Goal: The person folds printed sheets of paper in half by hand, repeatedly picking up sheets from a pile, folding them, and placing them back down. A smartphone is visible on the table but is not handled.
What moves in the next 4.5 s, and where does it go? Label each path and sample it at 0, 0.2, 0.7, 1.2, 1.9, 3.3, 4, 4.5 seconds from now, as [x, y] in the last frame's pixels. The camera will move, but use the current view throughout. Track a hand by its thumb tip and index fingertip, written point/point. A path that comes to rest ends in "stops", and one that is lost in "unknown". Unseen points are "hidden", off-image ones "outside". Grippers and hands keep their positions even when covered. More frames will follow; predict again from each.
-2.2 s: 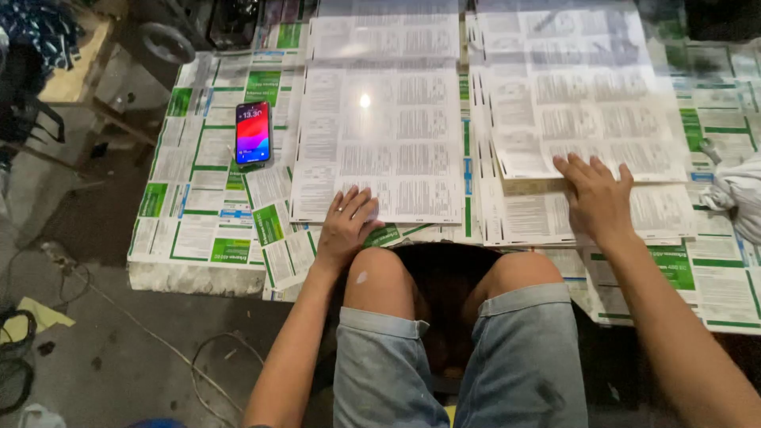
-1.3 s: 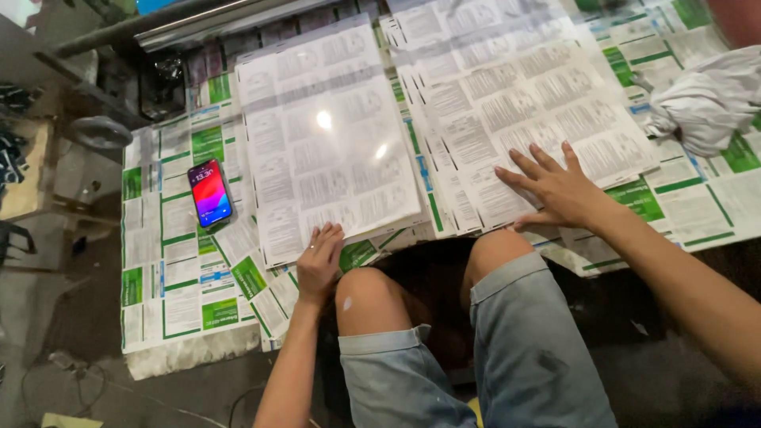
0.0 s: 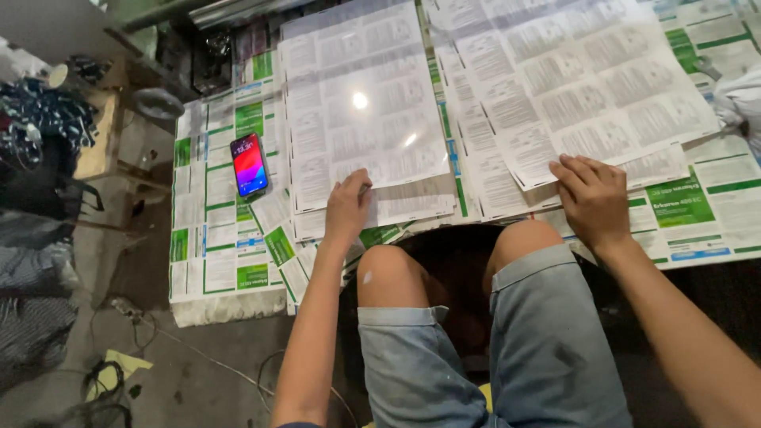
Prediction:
printed paper sheet: [360, 109] [368, 94] [368, 66] [359, 53] [353, 41] hidden hidden hidden
printed paper sheet: [398, 204] [398, 204] [398, 204] [398, 204] [398, 204] [344, 131] [375, 120] [361, 81]
printed paper sheet: [577, 83] [584, 84] [581, 87] [585, 81] [572, 79] outside hidden hidden
printed paper sheet: hidden hidden hidden hidden [534, 179] [549, 75] [586, 86] [570, 68]
left hand: [367, 194]/[366, 174] [367, 183]/[368, 166] [364, 154]/[364, 138] [379, 156]/[359, 131] [359, 234]/[358, 220] [347, 219]/[350, 206] [366, 216]/[368, 197] [362, 177]/[361, 158]
right hand: [561, 183]/[554, 164] [565, 183]/[559, 162] [563, 182]/[560, 163] [565, 181]/[562, 163] [525, 161]/[540, 124] [590, 146]/[585, 146] [577, 187]/[578, 175] [574, 182]/[571, 165]

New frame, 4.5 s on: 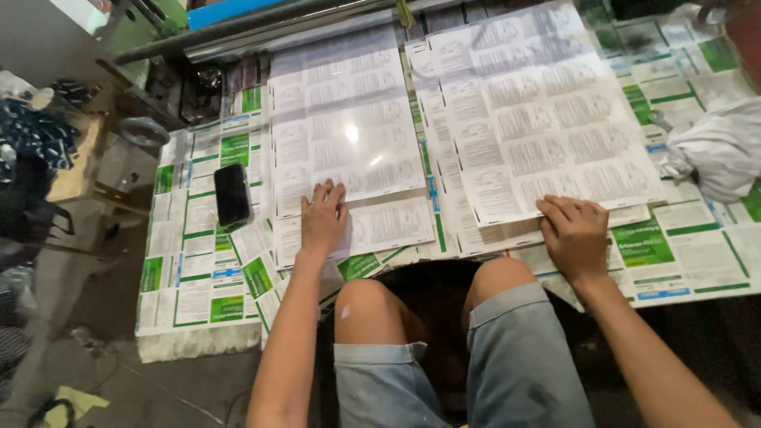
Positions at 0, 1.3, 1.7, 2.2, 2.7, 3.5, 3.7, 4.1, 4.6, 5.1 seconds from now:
printed paper sheet: [345, 117] [322, 76] hidden hidden hidden hidden hidden hidden hidden hidden
printed paper sheet: [375, 226] [375, 226] [344, 158] [343, 139] [354, 153] [347, 125] [347, 112] [339, 90] [336, 76] hidden
printed paper sheet: [537, 117] [496, 75] [502, 41] [502, 41] hidden hidden hidden hidden hidden hidden
printed paper sheet: hidden [469, 199] [469, 199] [469, 199] [576, 137] [529, 134] [529, 128] [514, 126] [502, 101] [490, 82]
left hand: [342, 207]/[341, 188] [345, 259]/[343, 240] [329, 266]/[336, 248] [339, 239]/[338, 236] [340, 247]/[341, 230] [347, 209]/[350, 192] [348, 195]/[350, 178] [346, 195]/[344, 171] [348, 257]/[339, 234] [345, 258]/[346, 241]
right hand: [543, 219]/[540, 204] [508, 182]/[510, 142] [491, 179]/[500, 129] [545, 231]/[534, 197] [570, 189]/[564, 178] [522, 235]/[535, 206] [522, 235]/[534, 204] [523, 237]/[539, 202] [513, 205]/[525, 156] [507, 172]/[522, 125]

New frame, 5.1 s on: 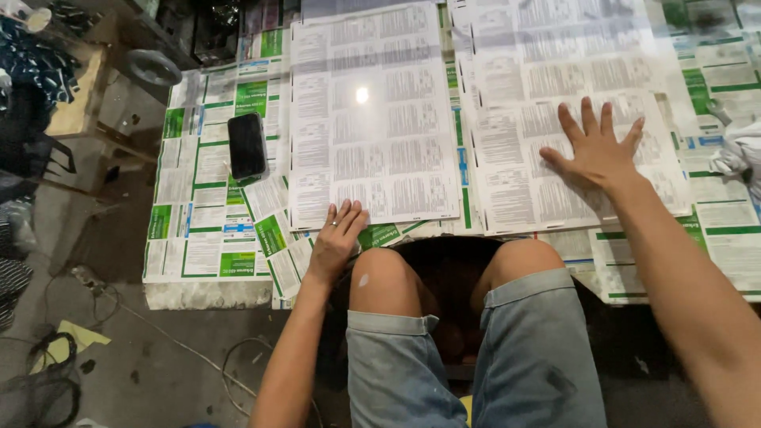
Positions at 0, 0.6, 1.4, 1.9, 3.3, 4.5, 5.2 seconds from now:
printed paper sheet: [373, 119] [368, 117] [373, 116] [371, 116] [371, 42] hidden hidden
printed paper sheet: hidden hidden hidden hidden [376, 148] [364, 121] [364, 114]
printed paper sheet: [565, 164] [566, 103] [575, 121] [573, 82] [567, 71] [544, 5] hidden
printed paper sheet: hidden hidden hidden hidden hidden [583, 129] [594, 88]
left hand: [359, 227]/[362, 209] [350, 215]/[352, 206] [353, 208]/[354, 199] [345, 217]/[358, 196] [380, 226]/[376, 208] [363, 207]/[360, 201] [350, 212]/[357, 201]
right hand: [542, 152]/[565, 103] [587, 216]/[573, 192] [585, 229]/[559, 197] [626, 167]/[634, 173] [570, 160]/[564, 137] [579, 243]/[568, 192] [623, 209]/[604, 194]

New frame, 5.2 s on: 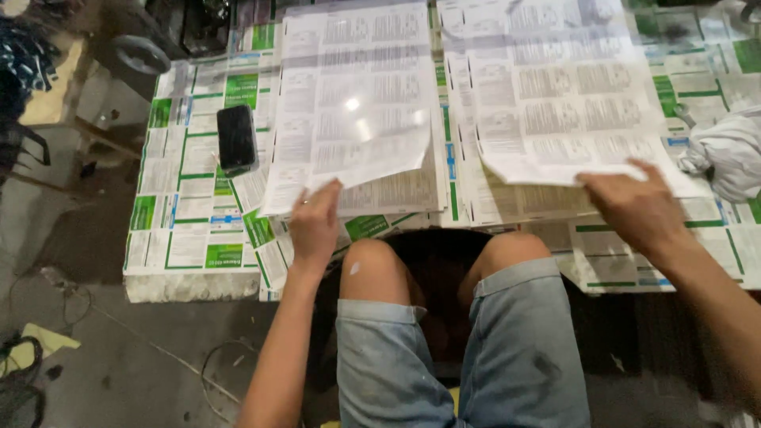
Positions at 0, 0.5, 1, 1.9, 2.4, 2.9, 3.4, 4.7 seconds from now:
printed paper sheet: [354, 107] [355, 95] [355, 72] [348, 34] hidden hidden hidden hidden
printed paper sheet: hidden [383, 184] [383, 184] [383, 184] [332, 115] [378, 115] [398, 87] [383, 73]
printed paper sheet: [565, 93] [567, 99] [559, 97] [535, 61] [526, 49] [523, 28] hidden hidden
printed paper sheet: hidden hidden hidden [517, 177] [517, 177] [517, 177] [584, 87] [556, 121]
left hand: [337, 203]/[345, 192] [343, 193]/[354, 178] [349, 147]/[358, 137] [361, 216]/[352, 196] [350, 219]/[353, 205] [345, 207]/[351, 198] [331, 172]/[328, 170] [362, 146]/[366, 128]
right hand: [591, 204]/[575, 190] [556, 203]/[553, 186] [551, 199]/[547, 182] [528, 174]/[532, 140] [519, 144]/[524, 109] [537, 221]/[532, 172] [556, 147]/[552, 142] [536, 197]/[538, 182]

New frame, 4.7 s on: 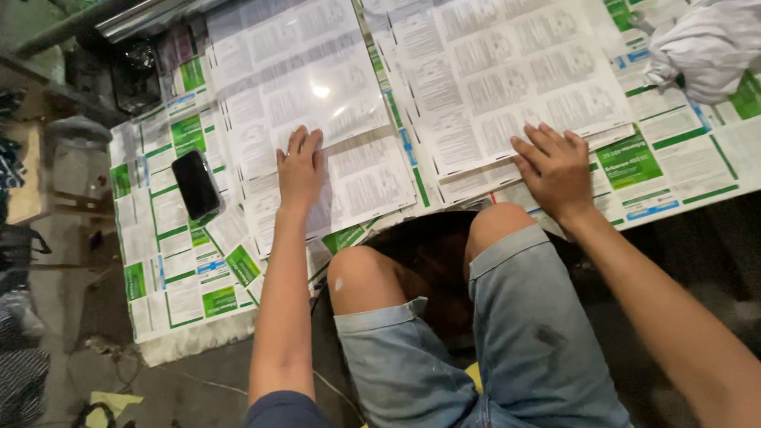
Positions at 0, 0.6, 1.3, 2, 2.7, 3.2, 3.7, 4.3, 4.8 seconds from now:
printed paper sheet: [303, 77] [284, 43] hidden hidden hidden hidden hidden hidden hidden
printed paper sheet: [351, 184] [351, 184] [299, 134] [303, 123] [293, 136] [283, 108] [286, 82] [264, 64] hidden
printed paper sheet: [511, 74] [494, 54] [459, 2] outside hidden hidden hidden hidden hidden
printed paper sheet: hidden hidden [486, 139] [486, 139] [462, 93] [480, 73] [487, 65] [494, 59] [482, 42]
left hand: [320, 153]/[317, 133] [348, 216]/[327, 189] [328, 228]/[328, 219] [334, 222]/[329, 209] [333, 215]/[336, 197] [331, 181]/[335, 165] [324, 141]/[329, 123] [349, 229]/[330, 195] [350, 220]/[339, 206]
right hand: [517, 160]/[515, 142] [508, 167]/[512, 128] [479, 113]/[480, 70] [541, 179]/[515, 138] [541, 150]/[535, 148] [539, 152]/[530, 137] [539, 153]/[527, 136] [545, 147]/[533, 132] [524, 154]/[521, 117]

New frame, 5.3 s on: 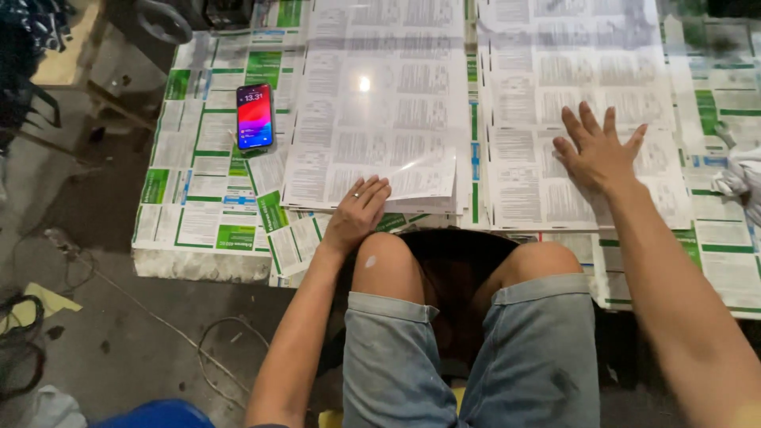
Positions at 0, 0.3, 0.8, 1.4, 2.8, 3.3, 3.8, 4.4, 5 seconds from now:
printed paper sheet: [378, 105] [380, 102] [371, 110] [385, 93] [376, 31] [376, 31] hidden hidden hidden
printed paper sheet: hidden hidden hidden hidden [381, 140] [381, 140] [381, 140] [366, 107] [370, 97]
printed paper sheet: [573, 57] [582, 43] hidden hidden hidden hidden hidden hidden hidden
printed paper sheet: [565, 178] [565, 178] [582, 113] [601, 116] [598, 108] [579, 66] [559, 33] [563, 18] hidden
printed paper sheet: hidden hidden hidden hidden hidden [518, 178] [518, 178] [518, 178] [623, 147]
left hand: [381, 202]/[386, 189] [377, 199]/[384, 189] [368, 201]/[373, 191] [364, 174]/[374, 162] [399, 163]/[392, 127] [398, 215]/[380, 171] [399, 208]/[379, 174] [387, 192]/[381, 174] [364, 193]/[367, 169]
right hand: [556, 143]/[567, 109] [546, 196]/[563, 137] [597, 204]/[590, 199] [598, 217]/[586, 193] [578, 207]/[580, 182] [551, 182]/[570, 139] [539, 127]/[563, 88] [559, 227]/[560, 165] [566, 208]/[565, 195]

